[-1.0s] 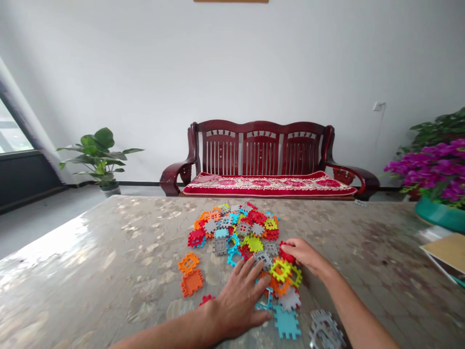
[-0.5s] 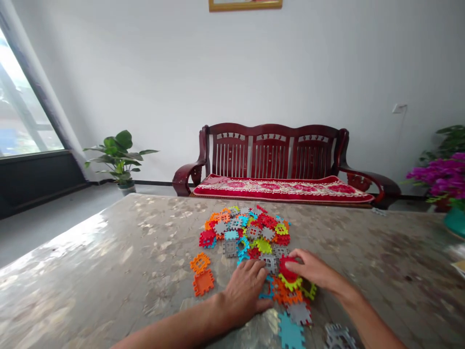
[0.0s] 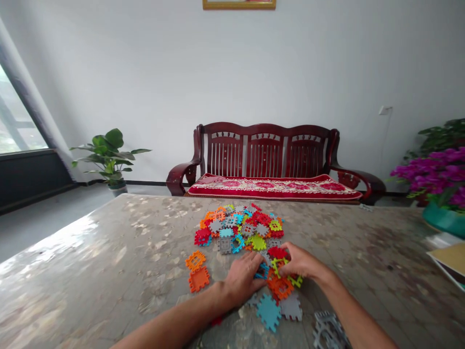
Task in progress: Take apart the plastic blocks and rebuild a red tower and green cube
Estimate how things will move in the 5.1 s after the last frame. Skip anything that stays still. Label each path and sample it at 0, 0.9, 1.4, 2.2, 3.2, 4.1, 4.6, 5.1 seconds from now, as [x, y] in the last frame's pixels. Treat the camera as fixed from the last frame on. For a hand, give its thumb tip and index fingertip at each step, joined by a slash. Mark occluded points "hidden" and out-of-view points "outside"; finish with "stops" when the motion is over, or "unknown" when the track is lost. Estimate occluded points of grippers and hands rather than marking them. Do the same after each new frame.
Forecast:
solid red plastic tile: [214, 301] [214, 301] [215, 306] [211, 270] [214, 263] [216, 270] stops
solid light blue plastic tile: [269, 312] [269, 312] [259, 301] [235, 262] stops
gray plastic frame tiles: [329, 332] hidden hidden [308, 313] [272, 279] [275, 277] [274, 280] [279, 272]
left hand: [266, 284]/[263, 271] [239, 233]/[241, 225] [215, 323]/[219, 271] [202, 256]/[204, 242] [210, 271]/[210, 255] [195, 270]/[207, 255] [205, 265]/[201, 260] [200, 268]/[199, 264]
right hand: [281, 275]/[277, 254] [251, 223]/[251, 218] [262, 326]/[250, 272] [300, 331]/[289, 278] [267, 281]/[263, 263] [269, 281]/[269, 261] [270, 278]/[270, 278] [271, 271]/[271, 272]

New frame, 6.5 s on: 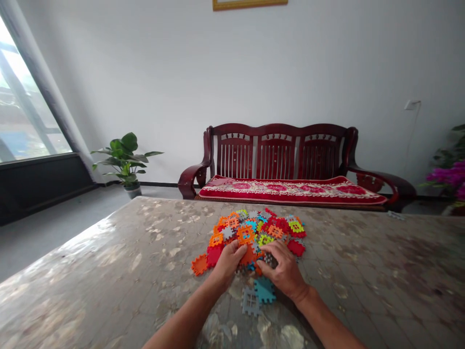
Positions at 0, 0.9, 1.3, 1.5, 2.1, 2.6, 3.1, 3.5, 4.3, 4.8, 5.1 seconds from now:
solid light blue plastic tile: [264, 290] [264, 290] [264, 290] [259, 295] [258, 291] [272, 248] [283, 257] stops
gray plastic frame tiles: [269, 259] [276, 251] hidden hidden hidden hidden hidden hidden hidden hidden hidden
gray window plastic tile: [251, 302] [251, 302] [251, 302] [250, 301] [249, 292] [254, 247] hidden hidden hidden hidden hidden
left hand: [251, 244]/[248, 252] [230, 240]/[234, 237] [231, 247]/[232, 240] [239, 270]/[240, 247] [234, 269]/[238, 243] [230, 255]/[235, 246] [244, 257]/[243, 254] [236, 248]/[238, 239] [224, 240]/[223, 228] [219, 241]/[224, 234] [216, 237]/[219, 231]
right hand: [262, 257]/[261, 250] [275, 237]/[274, 227] [254, 290]/[252, 270] [254, 328]/[248, 286] [262, 304]/[249, 284] [267, 248]/[263, 243] [251, 256]/[255, 262] [257, 253]/[260, 261] [269, 244]/[263, 233] [289, 237]/[284, 229] [301, 233]/[300, 225]

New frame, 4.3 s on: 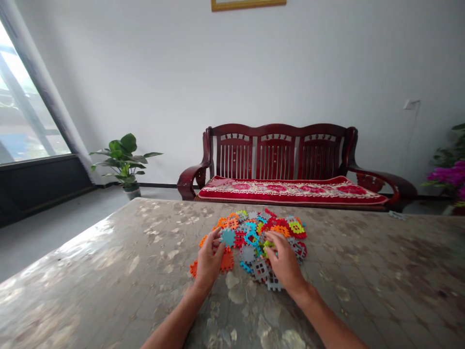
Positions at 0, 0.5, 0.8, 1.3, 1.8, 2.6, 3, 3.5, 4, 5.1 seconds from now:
pile of colorful plastic blocks: [251, 244] [254, 245] [256, 244] [253, 246] [255, 250] [251, 249] [249, 250] [249, 253] [248, 255] [252, 255]
left hand: [223, 242]/[222, 230] [218, 243]/[223, 236] [215, 238]/[219, 233] [222, 220]/[220, 218] [235, 224]/[232, 217] [228, 216]/[227, 211] [232, 218]/[229, 213] [234, 224]/[236, 221] [209, 239]/[209, 233] [220, 249]/[218, 239]
right hand: [269, 246]/[263, 234] [290, 238]/[285, 230] [301, 234]/[300, 226] [289, 224]/[293, 214] [292, 222]/[291, 211] [262, 210]/[264, 205] [257, 218]/[260, 217] [261, 215]/[259, 214] [272, 217]/[270, 216] [296, 236]/[289, 236]

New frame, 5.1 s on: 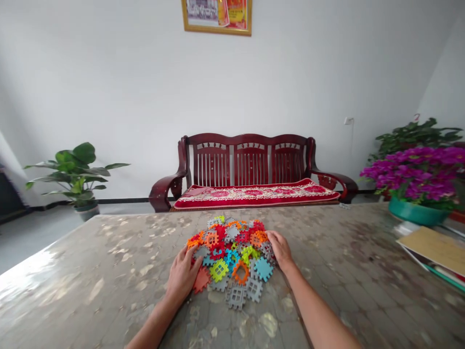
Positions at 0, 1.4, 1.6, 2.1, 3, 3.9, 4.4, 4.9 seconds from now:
pile of colorful plastic blocks: [231, 257] [230, 255] [231, 255] [232, 256] [231, 257] [232, 255] [233, 250] [232, 247]
solid light blue plastic tile: [263, 269] [263, 269] [263, 269] [263, 269] [258, 270] [255, 267] [254, 261] [216, 257]
left hand: [199, 256]/[197, 247] [200, 265]/[205, 261] [200, 259]/[206, 254] [217, 235]/[215, 227] [206, 277]/[207, 254] [215, 271]/[218, 255] [228, 262]/[227, 245] [217, 241]/[220, 223]
right hand: [269, 232]/[264, 234] [264, 239]/[262, 235] [266, 236]/[264, 233] [264, 231]/[261, 227] [262, 271]/[266, 240] [254, 269]/[255, 246] [251, 257]/[251, 244] [254, 235]/[254, 223]

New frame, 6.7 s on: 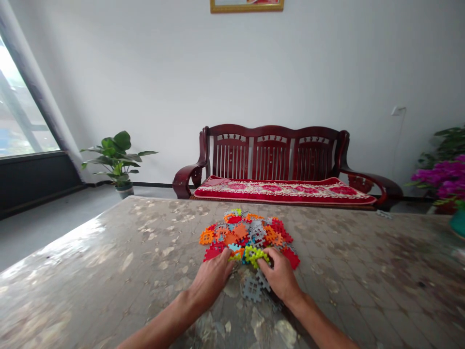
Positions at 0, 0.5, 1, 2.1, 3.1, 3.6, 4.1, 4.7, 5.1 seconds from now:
lime green plastic tile: hidden [221, 239] [206, 236] [194, 243] [194, 243] [194, 243] [194, 243] [200, 239] [200, 238]
left hand: [231, 261]/[231, 265] [218, 238]/[218, 240] [202, 238]/[202, 224] [241, 343]/[253, 336] [229, 282]/[237, 260] [226, 278]/[235, 258] [227, 268]/[237, 264] [205, 250]/[207, 238] [205, 251]/[206, 243]
right hand: [260, 258]/[259, 258] [272, 229]/[271, 226] [251, 337]/[241, 279] [264, 261]/[254, 257] [276, 265]/[280, 238] [279, 262]/[277, 246] [285, 248]/[287, 240] [284, 250]/[287, 235] [288, 250]/[286, 237]

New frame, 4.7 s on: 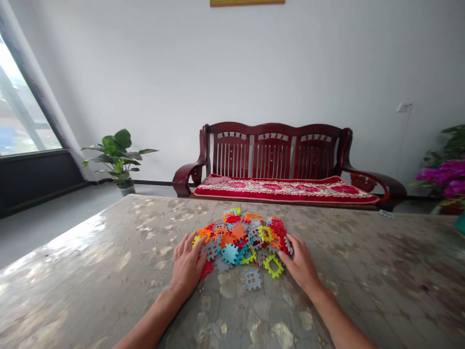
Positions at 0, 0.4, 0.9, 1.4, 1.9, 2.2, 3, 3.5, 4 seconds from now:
left hand: [202, 250]/[206, 237] [203, 251]/[204, 243] [200, 250]/[204, 246] [200, 245]/[198, 233] [200, 244]/[194, 233] [198, 245]/[191, 235] [197, 242]/[191, 234] [208, 238]/[203, 228] [209, 249]/[207, 232]
right hand: [283, 250]/[286, 235] [287, 251]/[285, 238] [288, 245]/[288, 238] [288, 242]/[289, 236] [291, 241]/[290, 237] [293, 242]/[293, 236] [296, 241]/[295, 235] [292, 234]/[291, 226] [290, 240]/[288, 231]

